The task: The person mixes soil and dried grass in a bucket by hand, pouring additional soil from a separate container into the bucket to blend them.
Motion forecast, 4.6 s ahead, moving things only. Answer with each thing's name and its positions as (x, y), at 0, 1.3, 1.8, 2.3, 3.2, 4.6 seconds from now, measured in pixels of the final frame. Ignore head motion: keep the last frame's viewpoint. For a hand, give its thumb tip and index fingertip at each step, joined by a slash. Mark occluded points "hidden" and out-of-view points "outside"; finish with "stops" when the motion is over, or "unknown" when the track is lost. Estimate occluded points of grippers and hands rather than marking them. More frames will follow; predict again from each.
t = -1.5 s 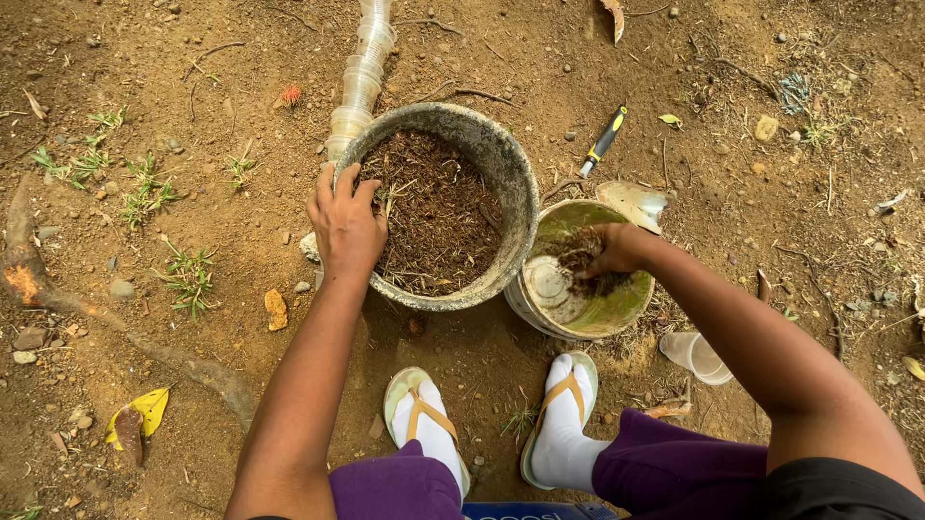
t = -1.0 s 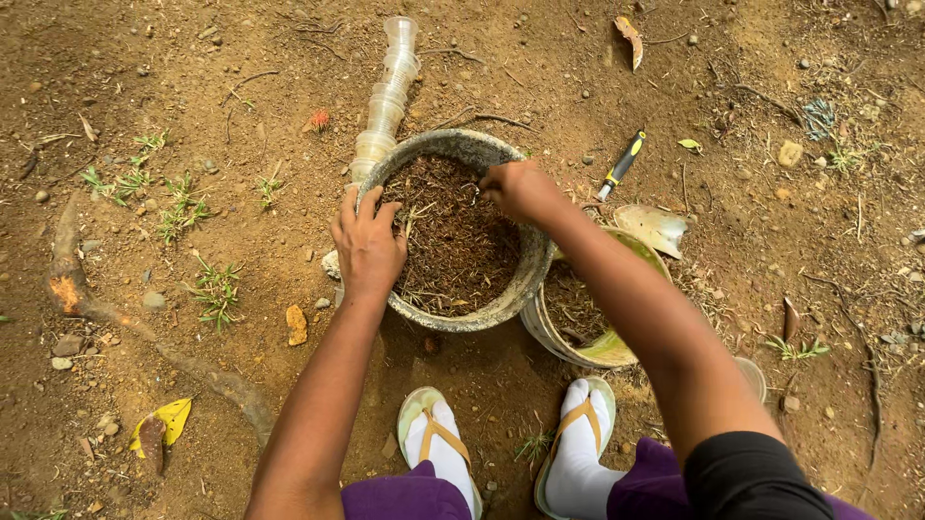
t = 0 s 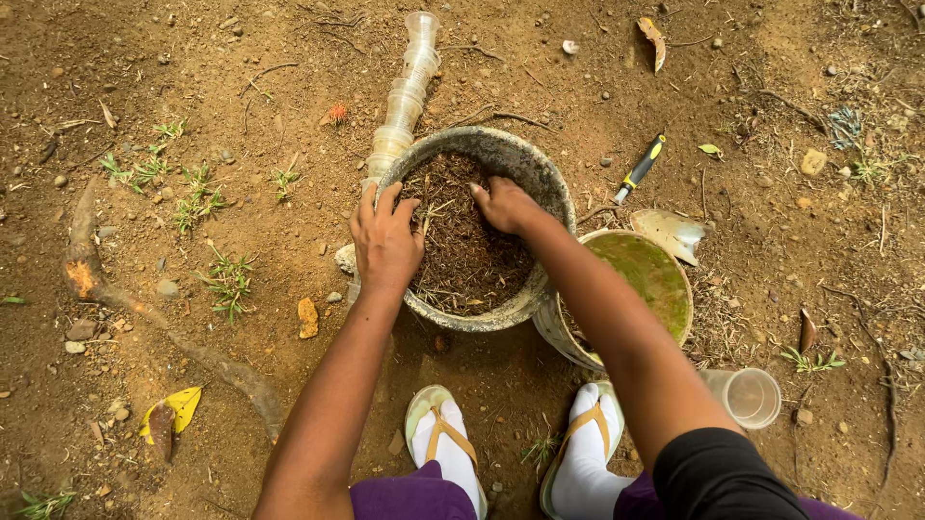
right hand: (471, 184)/(496, 175) (456, 231)/(462, 224) (514, 218)/(536, 194) (616, 310)/(614, 256) (467, 198)/(477, 189) (475, 271)/(486, 230)

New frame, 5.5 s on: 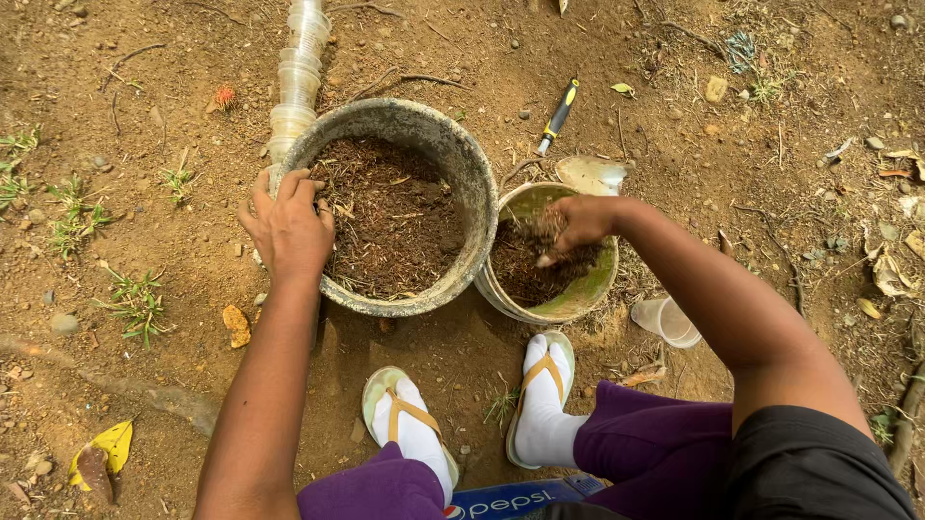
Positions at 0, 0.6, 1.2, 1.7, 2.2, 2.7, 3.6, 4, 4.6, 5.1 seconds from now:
dirty grey bucket: (387, 207) (393, 214) (386, 201) (396, 209) (400, 238) stops
soil and dried grass mix: (387, 220) (390, 231) (392, 227) (398, 237) (392, 237) (397, 238) (404, 246) (400, 253) (406, 266) (384, 220)
left hand: (325, 215)/(319, 192) (327, 221)/(318, 196) (341, 193)/(311, 173) (337, 213)/(315, 197) (358, 223)/(302, 213) (343, 146)/(335, 192) (352, 215)/(338, 243) (350, 190)/(325, 224) (365, 188)/(361, 216) (374, 209)/(357, 202)
right hand: (539, 266)/(546, 208) (388, 161)/(410, 164) (389, 158)/(407, 170) (383, 180)/(393, 182) (399, 150)/(390, 175) (402, 170)/(417, 180) (441, 161)/(443, 178) (418, 188)/(425, 198) (405, 184)/(390, 199) (395, 206)/(383, 188)

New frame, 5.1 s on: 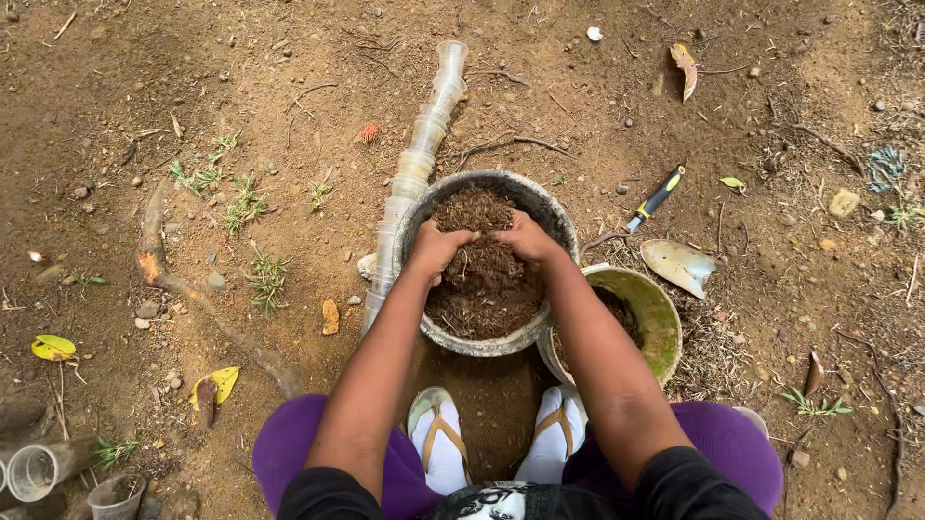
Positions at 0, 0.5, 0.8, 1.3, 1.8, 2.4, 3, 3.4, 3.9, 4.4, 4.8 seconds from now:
dirty grey bucket: (486, 263) (486, 263) (486, 263) (486, 263) (486, 263) (486, 263) (486, 263) (486, 263) (482, 286) (478, 280) (482, 277)
soil and dried grass mix: (478, 246) (484, 253) (486, 268) (489, 280) (478, 272) (485, 266) (481, 285) (484, 292) (480, 301) (480, 301) (477, 291)
left hand: (472, 235)/(460, 226) (476, 265)/(458, 244) (455, 241)/(426, 256) (455, 212)/(427, 229) (473, 235)/(464, 233) (467, 243)/(455, 234) (482, 284)/(450, 275) (445, 252)/(423, 265) (441, 258)/(434, 231) (419, 245)/(417, 222) (422, 240)/(420, 224)
right hand: (491, 235)/(485, 218) (500, 253)/(504, 229) (522, 217)/(528, 232) (507, 215)/(500, 229) (487, 253)/(478, 237) (495, 247)/(497, 243) (494, 284)/(507, 263) (499, 221)/(501, 225) (470, 224)/(474, 230) (437, 279)/(436, 259) (504, 245)/(510, 233)

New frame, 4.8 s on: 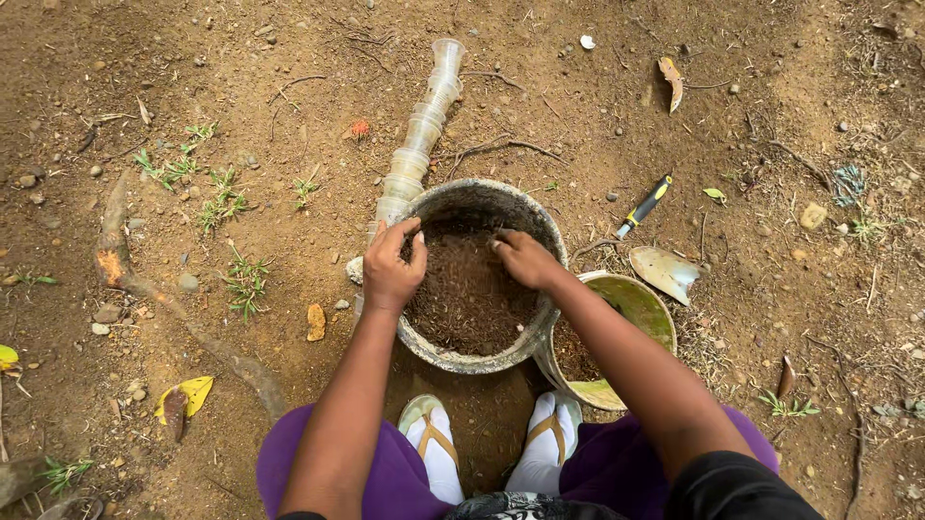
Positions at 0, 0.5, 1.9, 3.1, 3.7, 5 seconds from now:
dirty grey bucket: (477, 274) (482, 278) (490, 243) (495, 238) (489, 224) (491, 224)
soil and dried grass mix: (470, 289) (474, 289) (473, 249) (478, 248) (477, 233) (481, 227)
left hand: (417, 237)/(416, 221) (418, 226)/(395, 225) (410, 226)/(399, 228) (414, 214)/(400, 222) (414, 215)/(399, 217) (420, 204)/(405, 214)
right hand: (496, 244)/(502, 231) (540, 230)/(565, 210) (472, 170)/(482, 162) (495, 271)/(512, 210) (485, 216)/(476, 188) (481, 178)/(500, 176)

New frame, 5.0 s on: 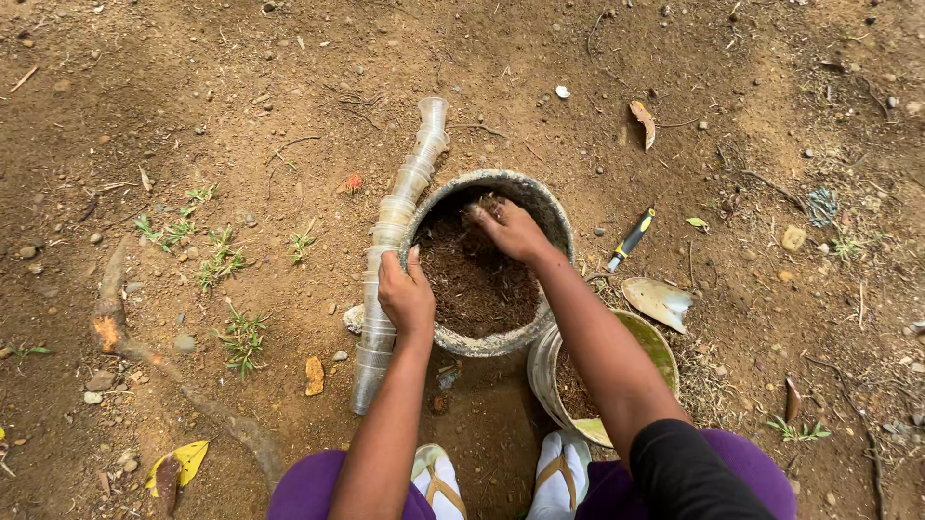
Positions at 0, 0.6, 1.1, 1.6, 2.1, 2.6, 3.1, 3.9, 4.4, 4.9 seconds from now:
dirty grey bucket: (486, 263) (490, 263) (481, 287) (511, 287) (546, 308) (551, 317) (537, 317) stops
white bucket with green-stained interior: (604, 378) (604, 378) (596, 373) (714, 281) (734, 182) (756, 209) (747, 179) (881, 328) (897, 371) (897, 371)
soil and dried grass mix: (478, 266) (516, 323) (516, 323) (516, 323) (516, 323) (516, 323) (587, 336) (531, 321) (549, 320) (531, 324)
left hand: (414, 249)/(400, 260) (415, 252)/(399, 257) (402, 268)/(385, 263) (439, 287)/(420, 271) (467, 296)/(429, 279) (482, 293)/(461, 281) (546, 314)/(536, 270) (503, 311)/(475, 308) (529, 356)/(470, 287) (526, 306)/(461, 293)
right hand: (469, 221)/(487, 218) (556, 260)/(576, 229) (602, 327)/(597, 295) (777, 270)/(786, 254) (691, 235)/(715, 251) (650, 272)/(718, 279) (746, 212)/(774, 219) (876, 377)/(876, 407) (869, 262)/(888, 269) (531, 272)/(558, 267)

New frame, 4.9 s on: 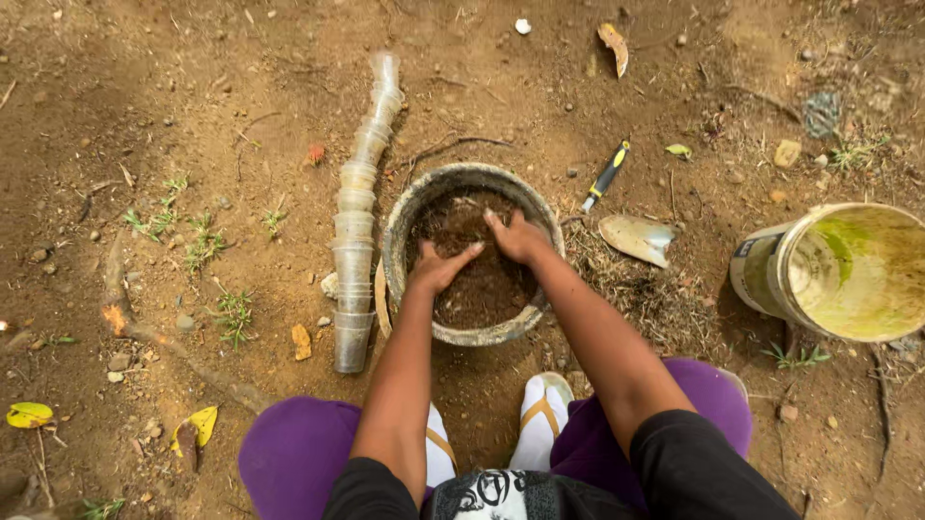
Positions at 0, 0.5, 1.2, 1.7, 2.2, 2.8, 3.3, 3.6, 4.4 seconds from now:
left hand: (482, 247)/(428, 242) (466, 243)/(435, 230) (463, 247)/(426, 266) (464, 234)/(419, 251) (465, 235)/(422, 254) (465, 237)/(429, 232) (441, 223)/(426, 223) (437, 241)/(423, 262) (461, 240)/(441, 247)
right hand: (488, 214)/(523, 208) (484, 228)/(493, 216) (513, 218)/(535, 230) (520, 221)/(528, 232) (493, 228)/(507, 240) (500, 240)/(507, 218) (472, 195)/(487, 196) (513, 223)/(526, 240) (499, 224)/(511, 219)

